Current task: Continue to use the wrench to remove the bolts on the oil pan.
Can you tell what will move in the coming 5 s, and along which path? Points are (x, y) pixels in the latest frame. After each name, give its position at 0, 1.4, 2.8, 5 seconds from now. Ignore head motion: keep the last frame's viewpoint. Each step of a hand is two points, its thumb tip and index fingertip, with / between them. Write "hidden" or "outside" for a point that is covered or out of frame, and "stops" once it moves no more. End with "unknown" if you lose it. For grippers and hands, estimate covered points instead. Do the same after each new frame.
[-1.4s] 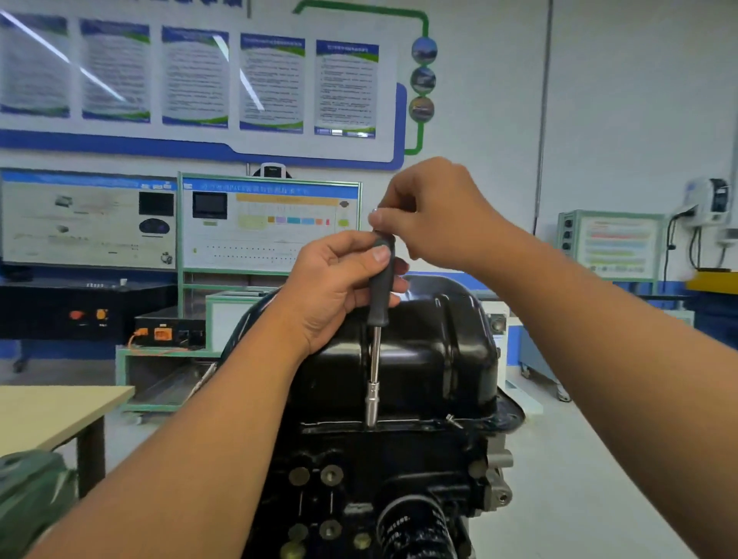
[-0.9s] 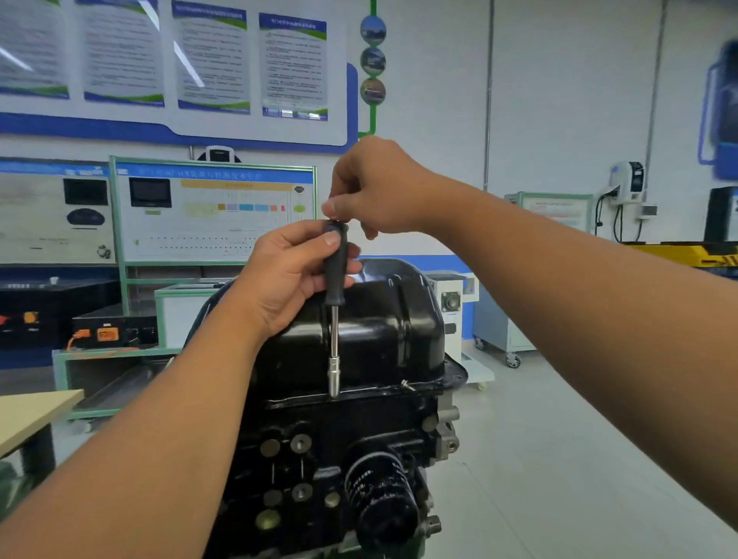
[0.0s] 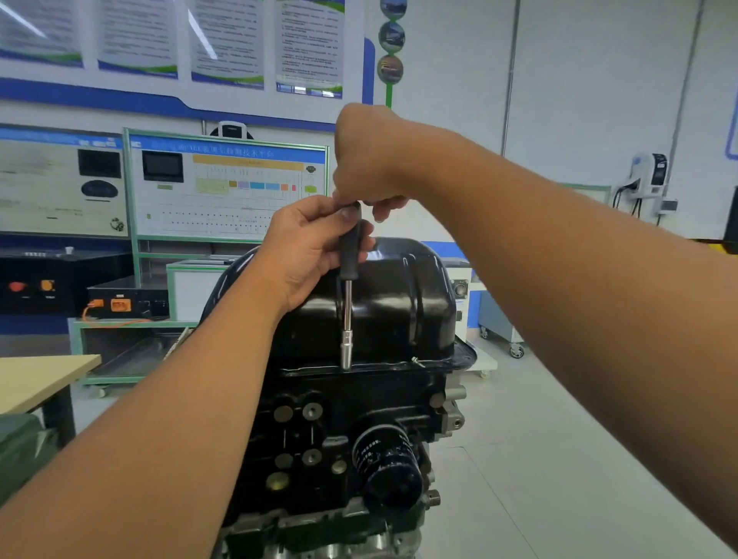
red-handled ratchet wrench: hidden (420, 197) (400, 199) (408, 198)
left hand: (355, 215)/(356, 212) (354, 226)/(360, 219) (363, 240)/(371, 227) (358, 237)/(360, 220)
right hand: (349, 175)/(356, 172) (380, 205)/(358, 194) (374, 226)/(389, 220) (368, 212)/(350, 189)

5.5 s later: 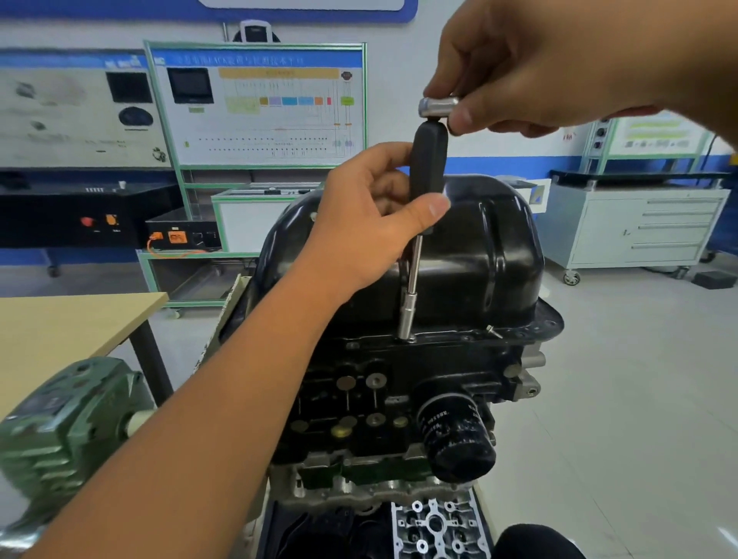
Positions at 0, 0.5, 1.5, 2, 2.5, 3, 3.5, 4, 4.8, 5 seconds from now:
red-handled ratchet wrench: (507, 114) (600, 119) (551, 118) (552, 118) (558, 113) (530, 129) (524, 140) (546, 115) (505, 118) (437, 119)
left hand: (444, 199)/(437, 156) (439, 198)/(426, 164) (447, 224)/(429, 186) (440, 229)/(428, 196) (430, 226)/(432, 201) (427, 220)/(434, 204) (435, 221)/(440, 206) (437, 223)/(445, 207) (418, 228)/(433, 205) (421, 230)/(427, 203)
right hand: (441, 120)/(443, 109) (458, 73)/(504, 119) (389, 153)/(436, 148) (390, 151)/(441, 155) (385, 145)/(436, 150) (393, 144)/(413, 157) (439, 104)/(401, 121) (447, 98)/(419, 82) (452, 156)/(437, 156) (445, 154)/(426, 149)

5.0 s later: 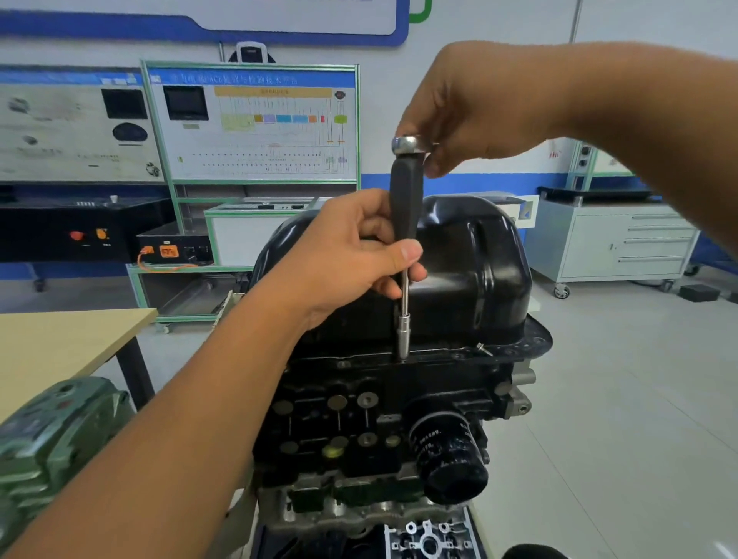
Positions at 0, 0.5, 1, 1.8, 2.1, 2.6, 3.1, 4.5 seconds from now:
red-handled ratchet wrench: (424, 145) (472, 152) (510, 154) (511, 141) (510, 144) (486, 142) (446, 147) (458, 148)
left hand: (411, 251)/(416, 225) (438, 251)/(433, 220) (427, 237)/(424, 221) (419, 245)/(417, 220) (417, 246)/(415, 223) (421, 247)/(421, 220) (416, 255)/(404, 229) (420, 269)/(420, 240)
right hand: (432, 178)/(415, 173) (453, 186)/(455, 176) (471, 210)/(491, 183) (477, 210)/(474, 189) (465, 207)/(476, 183) (462, 203)/(453, 181) (440, 175)/(438, 165) (444, 178)/(457, 174)

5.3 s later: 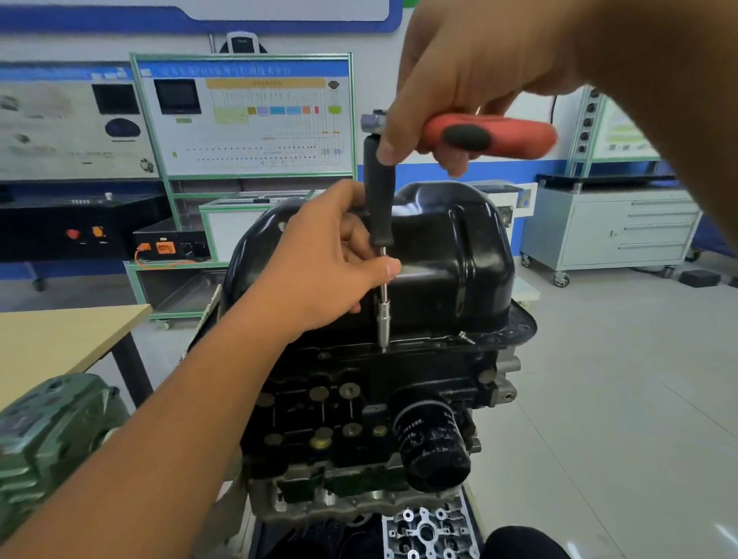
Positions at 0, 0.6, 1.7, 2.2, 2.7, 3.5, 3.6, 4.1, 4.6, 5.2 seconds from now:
red-handled ratchet wrench: (450, 131) (476, 127) hidden (417, 115) (406, 126) (401, 150) (392, 151) (394, 166) (490, 131) (629, 155)
black-handled socket driver: (381, 225) (381, 222) (380, 220) (385, 220) (384, 224) (389, 224) (388, 225) (395, 227) (447, 187) (558, 186)
small chrome socket: (384, 324) (383, 324) (383, 325) (383, 323) (383, 326) (385, 328) (384, 328) (386, 328) (412, 291) (476, 275)
left hand: (396, 263)/(383, 216) (402, 265)/(386, 239) (401, 224)/(387, 214) (400, 239)/(402, 202) (395, 266)/(389, 254) (396, 277)/(391, 276) (402, 278)/(388, 275) (409, 288)/(389, 281) (401, 331)/(388, 339) (457, 325)/(462, 327)

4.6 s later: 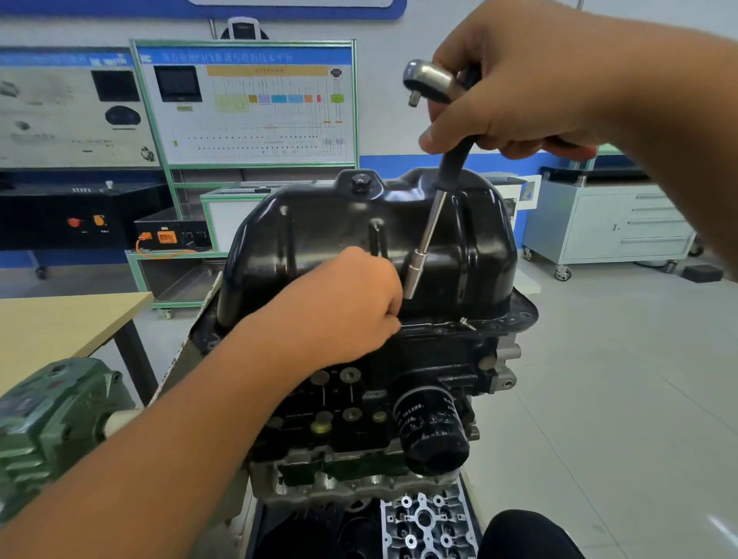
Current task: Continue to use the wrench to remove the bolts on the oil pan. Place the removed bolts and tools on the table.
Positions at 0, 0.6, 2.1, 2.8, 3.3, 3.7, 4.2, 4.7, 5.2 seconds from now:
red-handled ratchet wrench: (496, 112) (637, 139) (630, 359) (219, 200) outside outside outside outside outside
black-handled socket driver: (451, 169) (564, 170) (602, 328) (184, 99) outside outside outside stops
small chrome socket: (414, 275) (477, 261) (502, 377) hidden hidden hidden outside outside outside
left hand: (402, 316)/(389, 325) (458, 312)/(463, 314) (533, 355)/(559, 390) (136, 147)/(111, 228) outside outside outside outside outside
right hand: (425, 134)/(450, 125) (557, 128)/(585, 128) (613, 269)/(639, 303) (177, 82)/(177, 111) outside outside outside outside outside

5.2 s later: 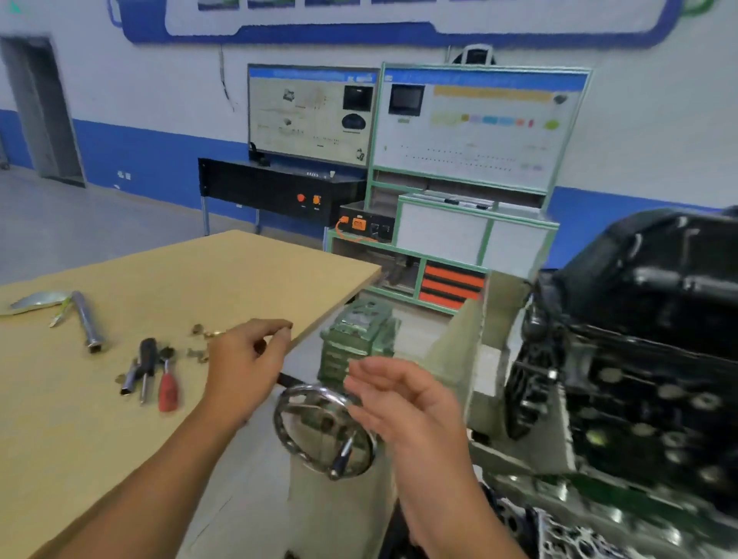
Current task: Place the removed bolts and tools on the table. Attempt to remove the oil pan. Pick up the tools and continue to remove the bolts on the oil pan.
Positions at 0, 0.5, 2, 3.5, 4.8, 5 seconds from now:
red-handled ratchet wrench: (168, 380) (168, 380) (168, 380) (168, 380) (254, 341) (276, 337)
black-handled socket driver: (146, 368) hidden hidden (152, 353) (128, 348) (142, 363)
left hand: (283, 332)/(291, 327) outside/(669, 221) (705, 259)/(642, 213) (153, 359)/(138, 362) (134, 359)/(116, 356) (148, 375)/(125, 376)
right hand: (351, 398)/(352, 365) outside outside (188, 363)/(189, 371) (243, 345)/(241, 340) (256, 337)/(259, 332)

